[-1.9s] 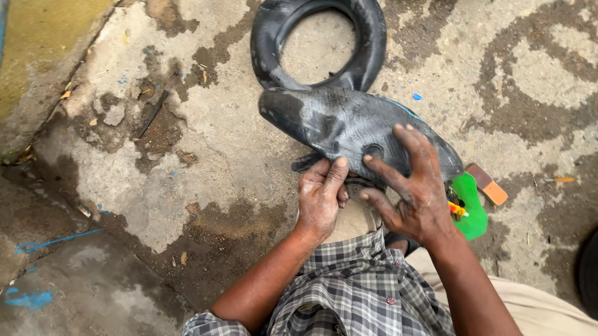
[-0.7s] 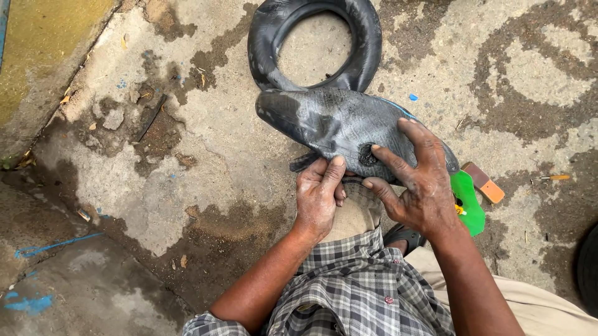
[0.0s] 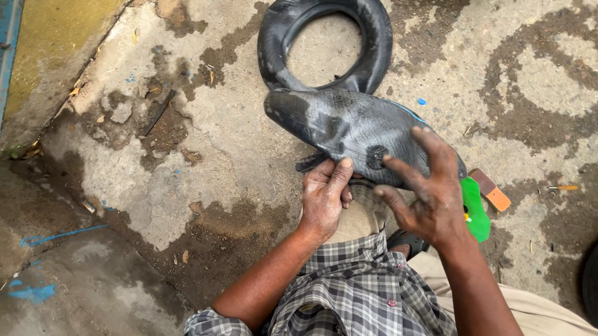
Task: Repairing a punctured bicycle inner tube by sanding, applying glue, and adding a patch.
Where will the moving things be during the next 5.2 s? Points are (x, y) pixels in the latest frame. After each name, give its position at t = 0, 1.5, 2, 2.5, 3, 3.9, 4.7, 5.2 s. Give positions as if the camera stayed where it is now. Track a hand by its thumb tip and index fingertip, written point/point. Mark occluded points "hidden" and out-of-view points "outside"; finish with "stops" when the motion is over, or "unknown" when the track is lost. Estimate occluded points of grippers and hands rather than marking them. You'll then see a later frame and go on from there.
right hand: (370, 194)/(379, 166) (364, 190)/(373, 154) (369, 192)/(376, 159) (370, 203)/(374, 167) (373, 194)/(374, 155) (372, 202)/(371, 171) (380, 197)/(389, 158) (372, 195)/(379, 165)

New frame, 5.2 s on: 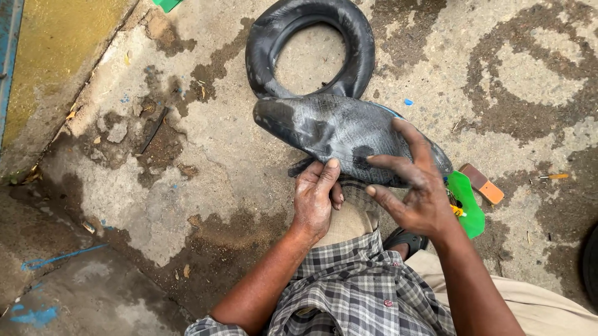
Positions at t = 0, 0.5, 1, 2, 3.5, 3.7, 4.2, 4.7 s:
deflated black inner tube with blue stripe: (349, 134) (349, 135) (353, 143) (360, 133) (365, 131) stops
small round black rubber patch: hidden hidden hidden hidden (360, 221) (399, 227) (424, 222) (422, 220)
left hand: (333, 162)/(339, 178) (332, 162)/(337, 178) (331, 170)/(338, 181) (330, 158)/(333, 171) (343, 172)/(388, 189) (372, 171)/(434, 180) (416, 227)/(420, 209) (409, 221)/(413, 205)
right hand: (365, 194)/(370, 164) (380, 175)/(399, 163) (440, 135)/(449, 101) (382, 225)/(381, 209) (504, 254)/(527, 236) (426, 253)/(449, 226) (439, 224)/(445, 210) (431, 233)/(451, 210)

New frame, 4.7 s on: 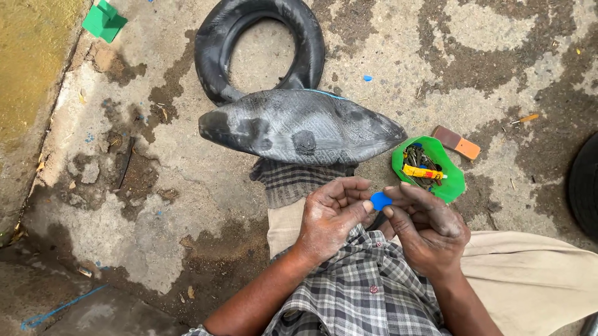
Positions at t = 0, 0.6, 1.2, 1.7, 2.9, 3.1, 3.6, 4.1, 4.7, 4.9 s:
deflated black inner tube with blue stripe: (301, 126) (301, 126) (301, 126) (301, 126) (301, 126) (301, 126) (301, 126) (301, 126) (291, 129) (288, 127)
small round black rubber patch: (379, 201) (375, 199) (380, 197) (361, 190) (365, 194) (364, 193) (356, 192) (356, 200) (355, 170) (345, 154)
blue patch backing film: (379, 201) (375, 200) (380, 197) (364, 191) (369, 196) (368, 196) (360, 183) (352, 169) hidden hidden
left hand: (369, 205)/(370, 188) (371, 205)/(367, 182) (372, 205)/(370, 178) (358, 198)/(350, 174) (360, 194)/(355, 177) (360, 196)/(352, 178) (344, 188)/(335, 178) (346, 194)/(338, 183) (285, 154)/(300, 149) (282, 156)/(303, 153)
right hand: (390, 212)/(403, 186) (384, 210)/(401, 186) (387, 195)/(398, 170) (382, 199)/(385, 167) (373, 205)/(381, 177) (376, 197)/(381, 174) (391, 201)/(400, 181) (367, 208)/(362, 199) (366, 169)/(370, 136) (358, 153)/(359, 120)

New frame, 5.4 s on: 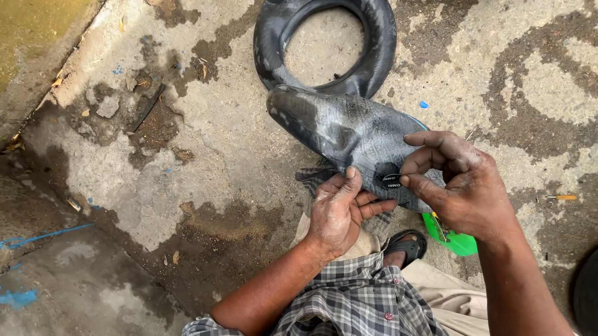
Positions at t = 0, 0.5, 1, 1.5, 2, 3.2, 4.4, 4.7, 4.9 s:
deflated black inner tube with blue stripe: (364, 135) (363, 138) (361, 138) (361, 142) (360, 138) (359, 137) (369, 133) (378, 133) (377, 134)
small round black rubber patch: (391, 181) (387, 178) (384, 178) (381, 176) (375, 172) (374, 171) (373, 169) (383, 166) (378, 168)
left hand: (351, 170)/(372, 176) (352, 171)/(375, 176) (352, 170)/(375, 176) (359, 176)/(370, 184) (355, 163)/(352, 168) (352, 156)/(352, 163) (384, 191)/(359, 146) stops
right hand: (406, 183)/(407, 142) (401, 179)/(401, 139) (400, 175)/(401, 136) (381, 179)/(408, 120) (363, 178)/(405, 102) (372, 165)/(404, 114) (362, 157)/(408, 116) (376, 177)/(421, 118) (365, 179)/(424, 117)

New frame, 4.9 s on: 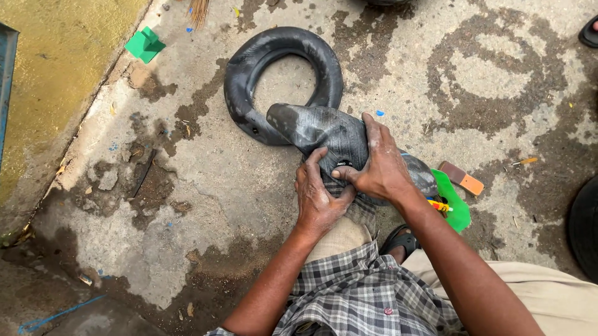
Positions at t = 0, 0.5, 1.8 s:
deflated black inner tube with blue stripe: (335, 138) (333, 146) (342, 41)
small round black rubber patch: (342, 166) hidden (304, 56)
left hand: (354, 189)/(323, 150) (354, 194)/(321, 156) (290, 54)/(269, 34)
right hand: (333, 178)/(368, 113) (324, 167)/(364, 123) (455, 232)/(461, 217)

